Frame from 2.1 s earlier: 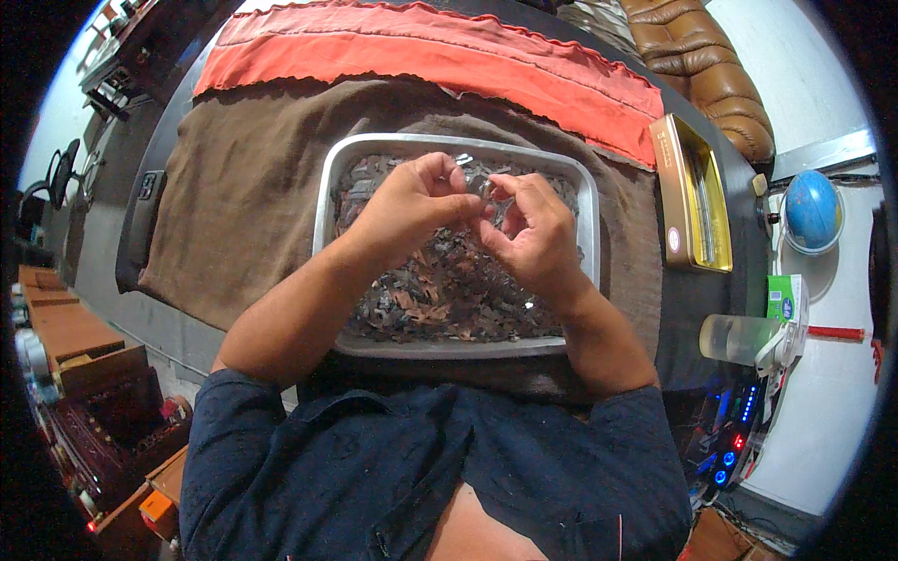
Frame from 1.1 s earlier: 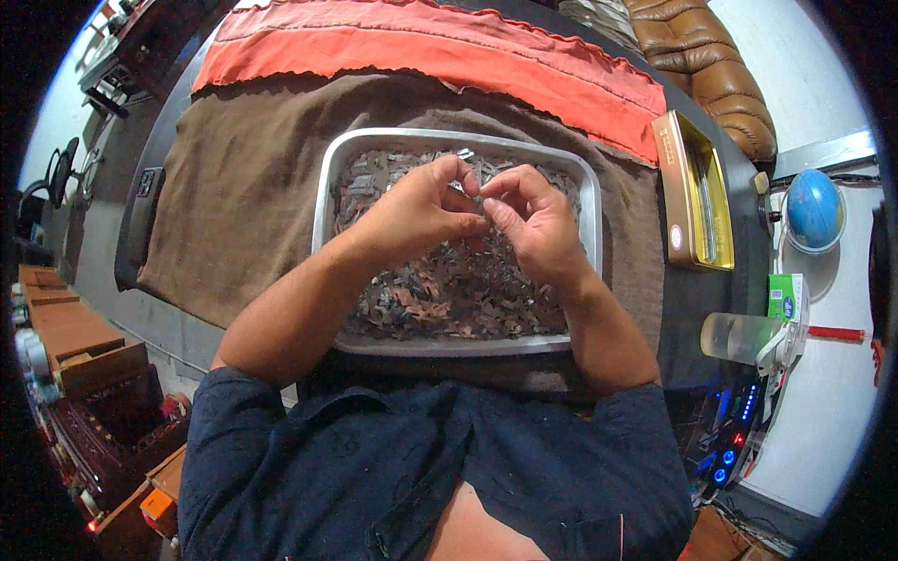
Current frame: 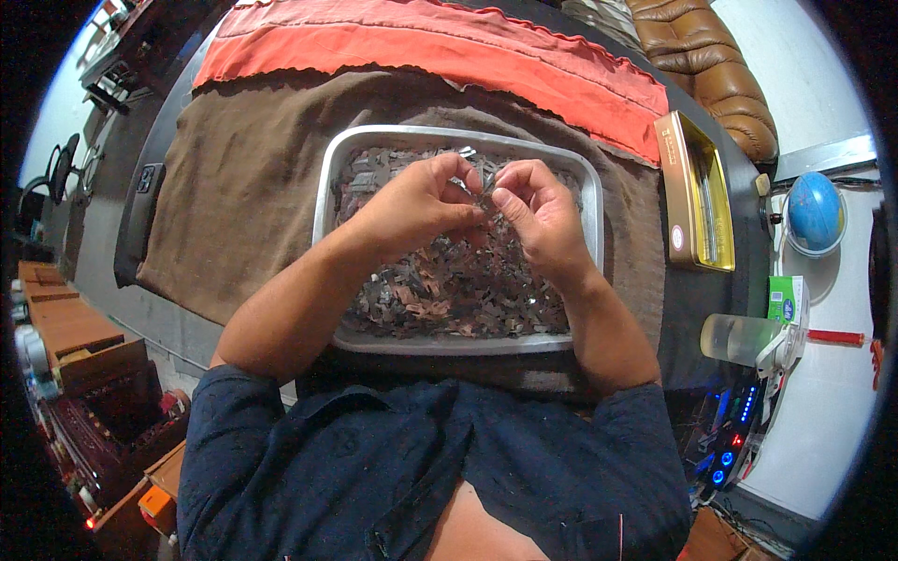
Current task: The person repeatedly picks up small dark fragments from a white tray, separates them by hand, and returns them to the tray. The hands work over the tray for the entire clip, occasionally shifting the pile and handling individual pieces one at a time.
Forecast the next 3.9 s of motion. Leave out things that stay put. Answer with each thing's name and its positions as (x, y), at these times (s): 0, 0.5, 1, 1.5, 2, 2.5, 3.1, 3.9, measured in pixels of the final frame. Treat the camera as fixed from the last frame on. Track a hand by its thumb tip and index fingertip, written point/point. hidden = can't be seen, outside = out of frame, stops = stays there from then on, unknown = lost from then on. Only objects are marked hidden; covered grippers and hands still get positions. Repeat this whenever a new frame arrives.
left hand: (482, 209)/(477, 192) (481, 204)/(476, 189) (485, 205)/(472, 195) (486, 205)/(477, 198) (469, 187)/(475, 190) (485, 189)/(491, 217) (485, 194)/(492, 221) (479, 188)/(477, 218)
right hand: (497, 192)/(500, 186) (493, 190)/(497, 187) (490, 213)/(496, 159) (481, 224)/(487, 177) (482, 220)/(509, 166) (472, 245)/(498, 177) (472, 247)/(493, 188) (496, 208)/(489, 181)

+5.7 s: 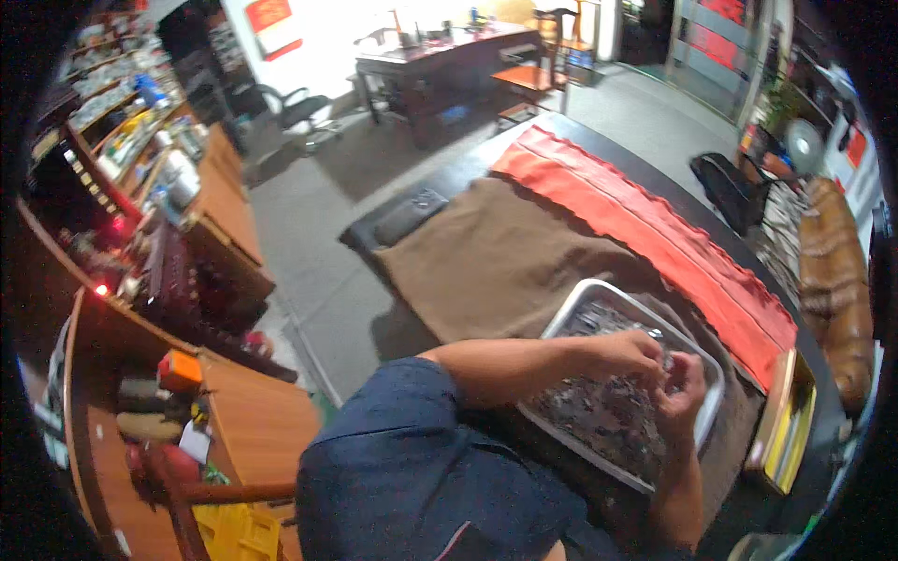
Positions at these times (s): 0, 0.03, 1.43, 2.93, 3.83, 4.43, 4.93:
small stack of thin metal strips: (662, 356) (665, 359) (646, 353) (650, 359) (646, 343) stops
left hand: (658, 378)/(653, 379) (659, 378)/(654, 380) (647, 349)/(646, 349) (641, 365)/(630, 369) (644, 347)/(653, 328) stops
right hand: (646, 377)/(671, 357) (648, 376)/(673, 357) (672, 355)/(668, 363) (664, 360)/(652, 379) (726, 354)/(726, 367) (698, 381)/(708, 375) (683, 402)/(693, 394)

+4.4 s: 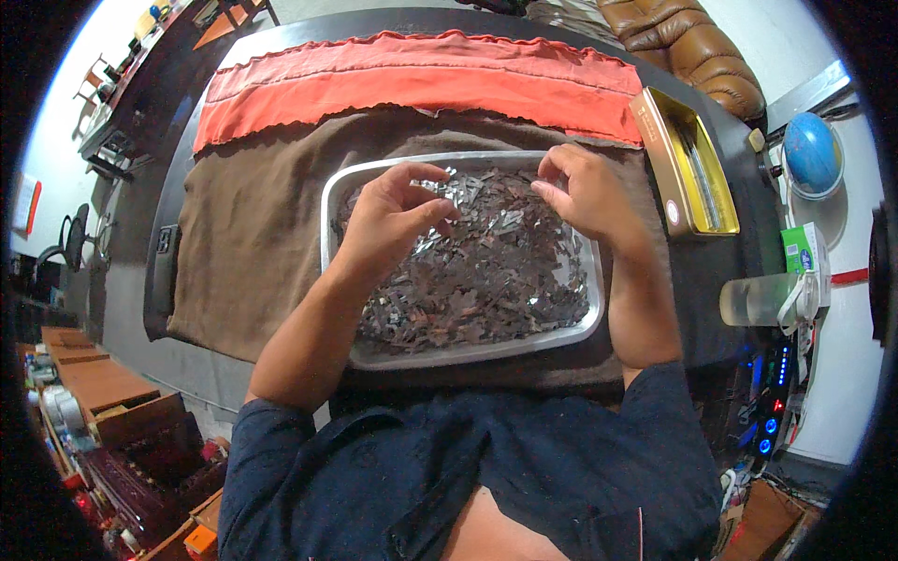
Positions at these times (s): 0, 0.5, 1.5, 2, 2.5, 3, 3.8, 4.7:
small stack of thin metal strips: (446, 196) (446, 195) (453, 199) (446, 189) (447, 186) (452, 193) (459, 191) (472, 213)
small dark metal fragment: hidden (540, 210) (517, 177) (546, 160) hidden hidden hidden hidden
left hand: (449, 205)/(446, 180) (444, 203)/(444, 180) (454, 209)/(456, 196) (449, 197)/(455, 185) (449, 196)/(455, 184) (455, 200)/(460, 188) (464, 204)/(470, 190) (469, 230)/(485, 216)
right hand: (542, 190)/(551, 175) (545, 215)/(551, 198) (515, 181)/(519, 184) (550, 157)/(551, 147) (537, 201)/(536, 188) (503, 234)/(507, 210) (524, 184)/(527, 185) (469, 265)/(487, 227)

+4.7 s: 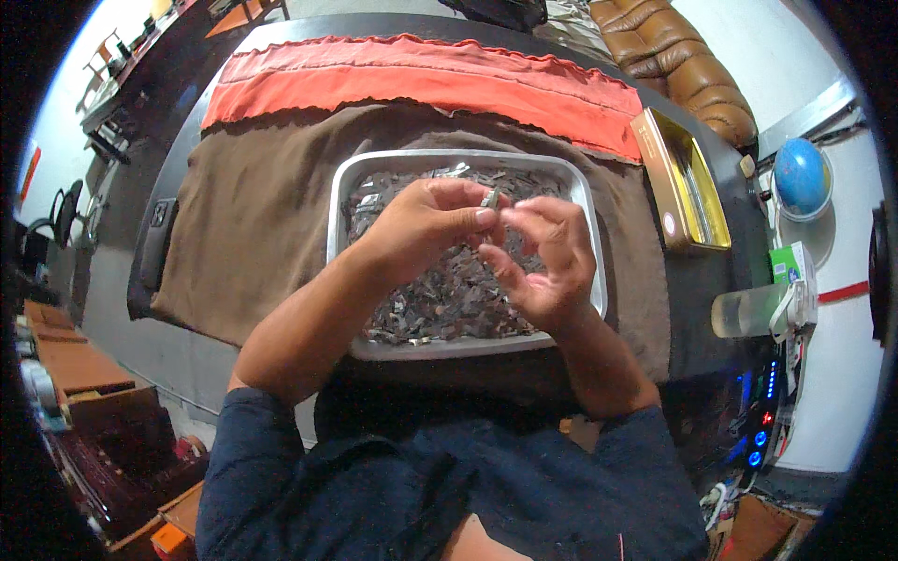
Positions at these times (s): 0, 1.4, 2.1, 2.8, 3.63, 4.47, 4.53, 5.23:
small stack of thin metal strips: (490, 202) (503, 223) (491, 219) (503, 216) hidden (499, 367) (498, 369) (491, 387)
left hand: (487, 216)/(500, 207) (490, 230)/(491, 211) (491, 207)/(487, 225) (495, 227)/(497, 245) (461, 180)/(463, 202) (486, 376)/(493, 374) (485, 378)/(490, 376) (479, 390)/(480, 386)
right hand: (485, 251)/(508, 211) (484, 256)/(501, 201) (482, 249)/(501, 213) (489, 240)/(514, 202) (595, 338)/(626, 297) (627, 406)/(590, 393) (616, 400)/(582, 395) (575, 389)/(567, 391)

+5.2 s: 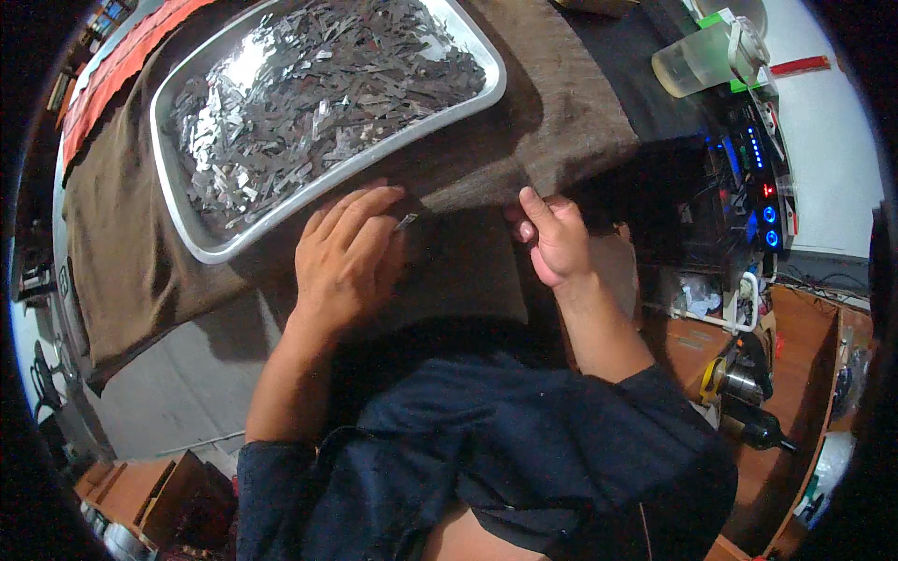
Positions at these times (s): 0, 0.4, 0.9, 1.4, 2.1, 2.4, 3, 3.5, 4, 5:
small stack of thin metal strips: (406, 222) (405, 225) (402, 222) (404, 227) (407, 221) (407, 220) (406, 217) (407, 214) (410, 208) (504, 127)
left hand: (393, 233)/(389, 226) (392, 236)/(387, 229) (388, 234)/(387, 223) (391, 236)/(387, 227) (393, 233)/(388, 226) (393, 232)/(389, 224) (393, 233)/(390, 221) (395, 230)/(392, 219) (400, 226)/(396, 211) (191, 273)/(136, 242)
right hand: (526, 188)/(517, 195) (541, 211)/(535, 230) (493, 228)/(497, 156) (482, 211)/(480, 163) (633, 195)/(554, 159) (591, 188)/(529, 167) (483, 221)/(492, 169) (489, 200)/(515, 141) (496, 190)/(501, 154) (522, 117)/(514, 118)

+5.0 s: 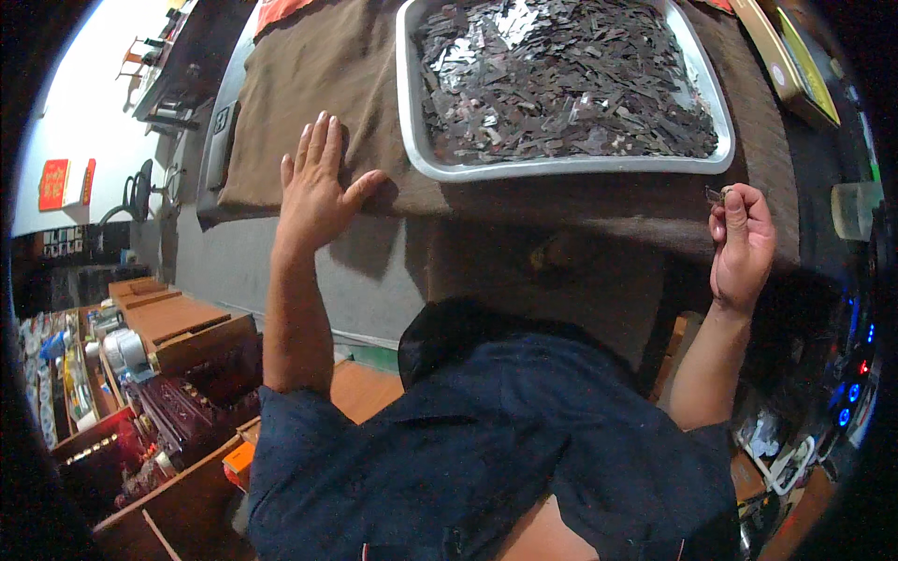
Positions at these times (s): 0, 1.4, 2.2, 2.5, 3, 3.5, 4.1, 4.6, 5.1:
small stack of thin metal strips: (716, 196) (702, 203) (717, 233) (719, 236) (740, 239) (738, 243) (734, 242) (617, 303) (595, 303)
left hand: (377, 173)/(328, 120) (316, 162)/(288, 132) (307, 160)/(283, 132) (305, 159)/(281, 132) (304, 163)/(283, 133) (296, 162)/(280, 138) (391, 245)/(373, 184) (578, 287)/(593, 291) (583, 304)/(585, 297)
right hand: (734, 196)/(726, 192) (699, 221)/(710, 209) (717, 239)/(731, 235) (733, 236)/(734, 234) (752, 240)/(753, 240) (746, 246)/(749, 245) (739, 246)/(743, 244) (631, 299)/(635, 287) (605, 300)/(607, 292)

